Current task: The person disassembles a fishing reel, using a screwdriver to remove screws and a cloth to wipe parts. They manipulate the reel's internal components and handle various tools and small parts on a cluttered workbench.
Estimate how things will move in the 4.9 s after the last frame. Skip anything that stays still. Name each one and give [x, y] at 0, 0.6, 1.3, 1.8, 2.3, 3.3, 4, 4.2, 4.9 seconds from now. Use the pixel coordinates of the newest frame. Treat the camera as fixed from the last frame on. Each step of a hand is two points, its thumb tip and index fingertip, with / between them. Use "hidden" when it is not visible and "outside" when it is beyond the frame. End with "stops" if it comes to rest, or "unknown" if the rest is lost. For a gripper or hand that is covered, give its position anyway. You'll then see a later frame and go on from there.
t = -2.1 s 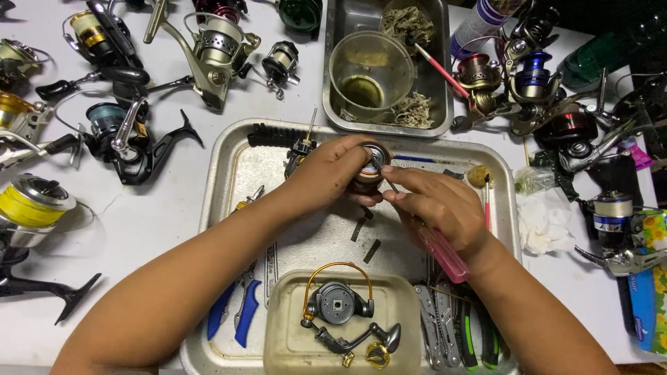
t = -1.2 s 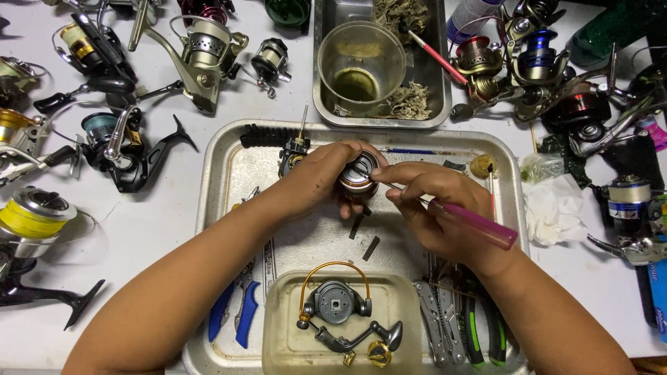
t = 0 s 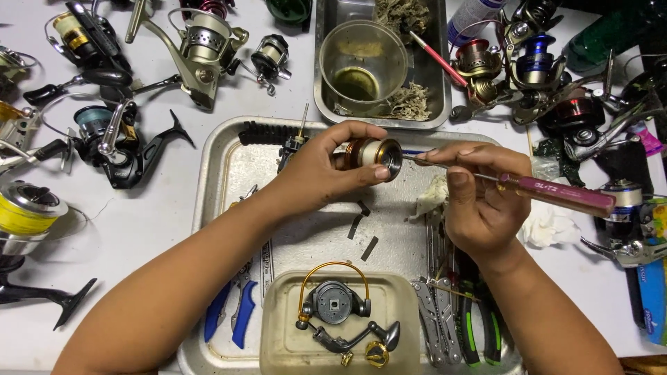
gold and silver reel spool: [373, 158] [377, 158] [382, 164] [378, 143] [370, 136] [383, 153] [376, 154] [377, 156] [384, 150]
long pink-handled screwdriver: [508, 182] [511, 186] [501, 200] [561, 157] [442, 265] [423, 282] stops
left hand: [386, 181]/[384, 139] [384, 193]/[382, 132] [386, 201]/[387, 138] [378, 174]/[370, 110] [364, 149]/[361, 90] [358, 149]/[371, 107] [348, 153]/[363, 118] [348, 153]/[365, 118] [364, 147]/[380, 115]
right hand: [457, 165]/[466, 154] [459, 176]/[467, 166] [446, 192]/[455, 180] [533, 167]/[533, 160] [448, 296]/[454, 291] [364, 174]/[371, 127] [370, 175]/[377, 126] [371, 177]/[378, 125] [377, 173]/[392, 125]

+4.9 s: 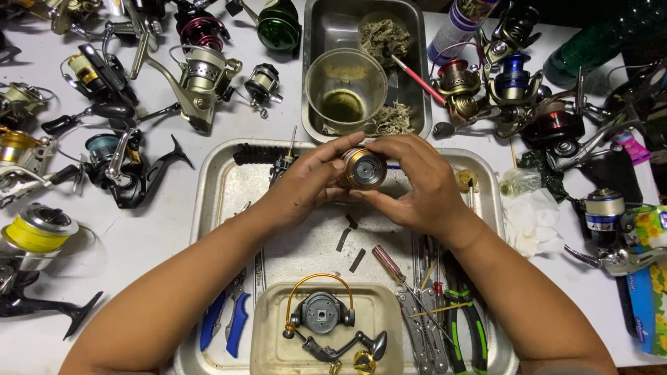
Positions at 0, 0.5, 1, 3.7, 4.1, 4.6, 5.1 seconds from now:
gold and silver reel spool: [362, 169] [364, 153] [382, 147] [367, 313] stops
dark gray and gold reel body with shaft: [281, 169] [281, 169] [281, 169] [281, 169] [284, 185] [312, 188] [357, 161]
left hand: [344, 166]/[362, 135] [347, 164]/[351, 128] [317, 133]/[339, 117] [235, 118]/[238, 131] [229, 108]/[216, 83] [225, 103]/[225, 76] [359, 138]/[383, 129]
right hand: [356, 190]/[369, 146] [375, 178]/[383, 124] [408, 142]/[377, 126] [394, 249]/[424, 266] [319, 186]/[334, 185] [386, 173]/[357, 161] [416, 115]/[398, 112]

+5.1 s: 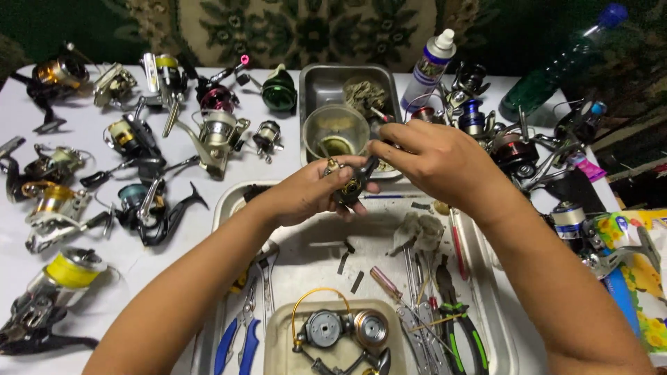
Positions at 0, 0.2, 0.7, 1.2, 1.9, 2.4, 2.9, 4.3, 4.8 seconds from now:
dark gray and gold reel body with shaft: [349, 185] [343, 168] [307, 150] [312, 158] [294, 157] [290, 152] [286, 149] stops
small thin red-handled screwdriver: [431, 299] [431, 299] [431, 299] [431, 299] [431, 299] [431, 299] [431, 299] [437, 248] [442, 268]
left hand: [349, 169]/[369, 163] [340, 153]/[366, 147] [300, 141]/[321, 123] [318, 151]/[321, 128] [291, 141]/[303, 148] [278, 140]/[297, 141] [274, 133]/[294, 120] [261, 127]/[303, 124] [262, 133]/[295, 138]
right hand: [392, 148]/[378, 147] [396, 146]/[389, 119] [421, 229]/[418, 215] [489, 212]/[479, 202] [489, 205]/[488, 208] [429, 260]/[433, 262] [435, 266]/[440, 273] [448, 260]/[437, 245] [439, 279]/[434, 248]

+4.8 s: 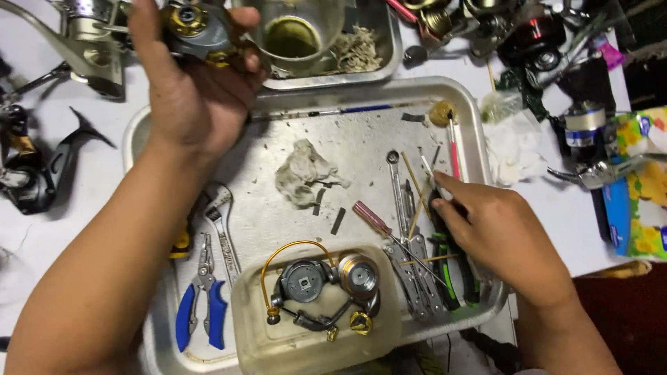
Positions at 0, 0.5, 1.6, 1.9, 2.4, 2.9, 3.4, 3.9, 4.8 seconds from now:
long pink-handled screwdriver: [396, 240] [396, 240] [396, 240] [396, 240] [396, 240] [398, 237] [504, 12] [483, 16] [485, 83]
dark gray and gold reel body with shaft: [200, 29] [224, 45] outside [383, 90] [296, 100] [278, 86] [274, 82] [296, 105] [307, 130]
small thin red-handled screwdriver: [443, 198] [451, 245] stops
left hand: [139, 2]/[217, 15] [161, 15]/[237, 24] [349, 193]/[378, 96] [381, 175]/[362, 34] [328, 125]/[316, 75] [311, 102]/[303, 59] [310, 102]/[317, 43] [325, 121]/[335, 71] [326, 146]/[341, 104]
right hand: [438, 210]/[432, 172] [486, 147]/[479, 127] outside [403, 97]/[388, 72] [378, 141]/[386, 123] [393, 236]/[402, 245] [492, 62]/[485, 41] [423, 49]/[412, 37] [360, 122]/[383, 104]

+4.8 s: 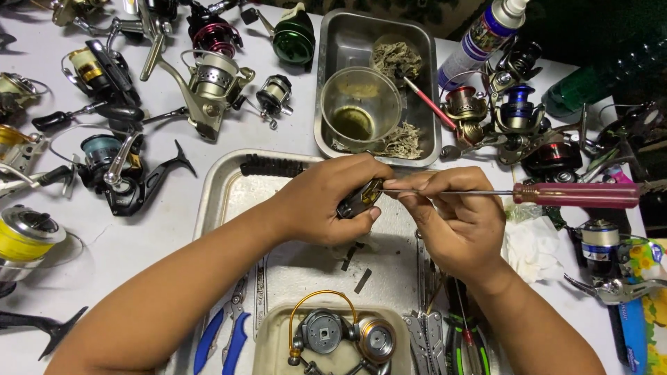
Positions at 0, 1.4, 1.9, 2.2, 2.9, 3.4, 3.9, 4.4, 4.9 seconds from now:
long pink-handled screwdriver: [511, 193] [512, 207] [508, 201] [503, 212] [475, 215] [492, 193] [493, 229] [496, 219] [496, 205]
left hand: [374, 213]/[392, 183] [374, 213]/[392, 181] [373, 214]/[391, 184] [371, 215]/[388, 190] [364, 214]/[377, 190] [365, 213]/[382, 188] [368, 216]/[380, 197] stops
right hand: [405, 200]/[428, 192] [412, 202]/[436, 203] [407, 202]/[428, 198] [401, 204]/[421, 202] [381, 199]/[390, 206] [390, 198]/[407, 195] [384, 206]/[404, 213] [384, 203]/[406, 207] [394, 204]/[416, 204]

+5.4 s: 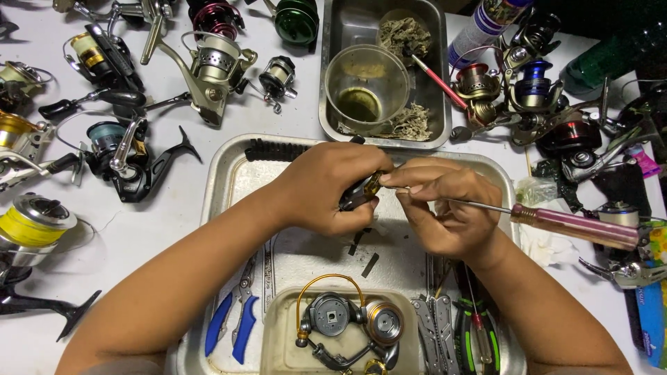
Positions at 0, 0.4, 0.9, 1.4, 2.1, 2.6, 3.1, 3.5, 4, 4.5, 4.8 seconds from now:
long pink-handled screwdriver: [509, 211] [506, 218] [515, 208] [512, 241] [515, 203] [514, 232] [517, 234] [510, 228] [514, 225] [513, 224] [512, 212]
dark gray and gold reel body with shaft: [360, 191] [361, 188] [362, 192] [363, 193] [363, 195] [364, 201] [364, 204] [362, 196] stops
right hand: [389, 187]/[411, 195] [398, 192]/[417, 196] [396, 192]/[419, 201] [392, 197]/[410, 209] [391, 191]/[415, 198] [388, 198]/[411, 211] [390, 202]/[414, 215] [392, 196]/[410, 208] [394, 195]/[416, 205] [392, 196]/[415, 206] [388, 192]/[413, 202]

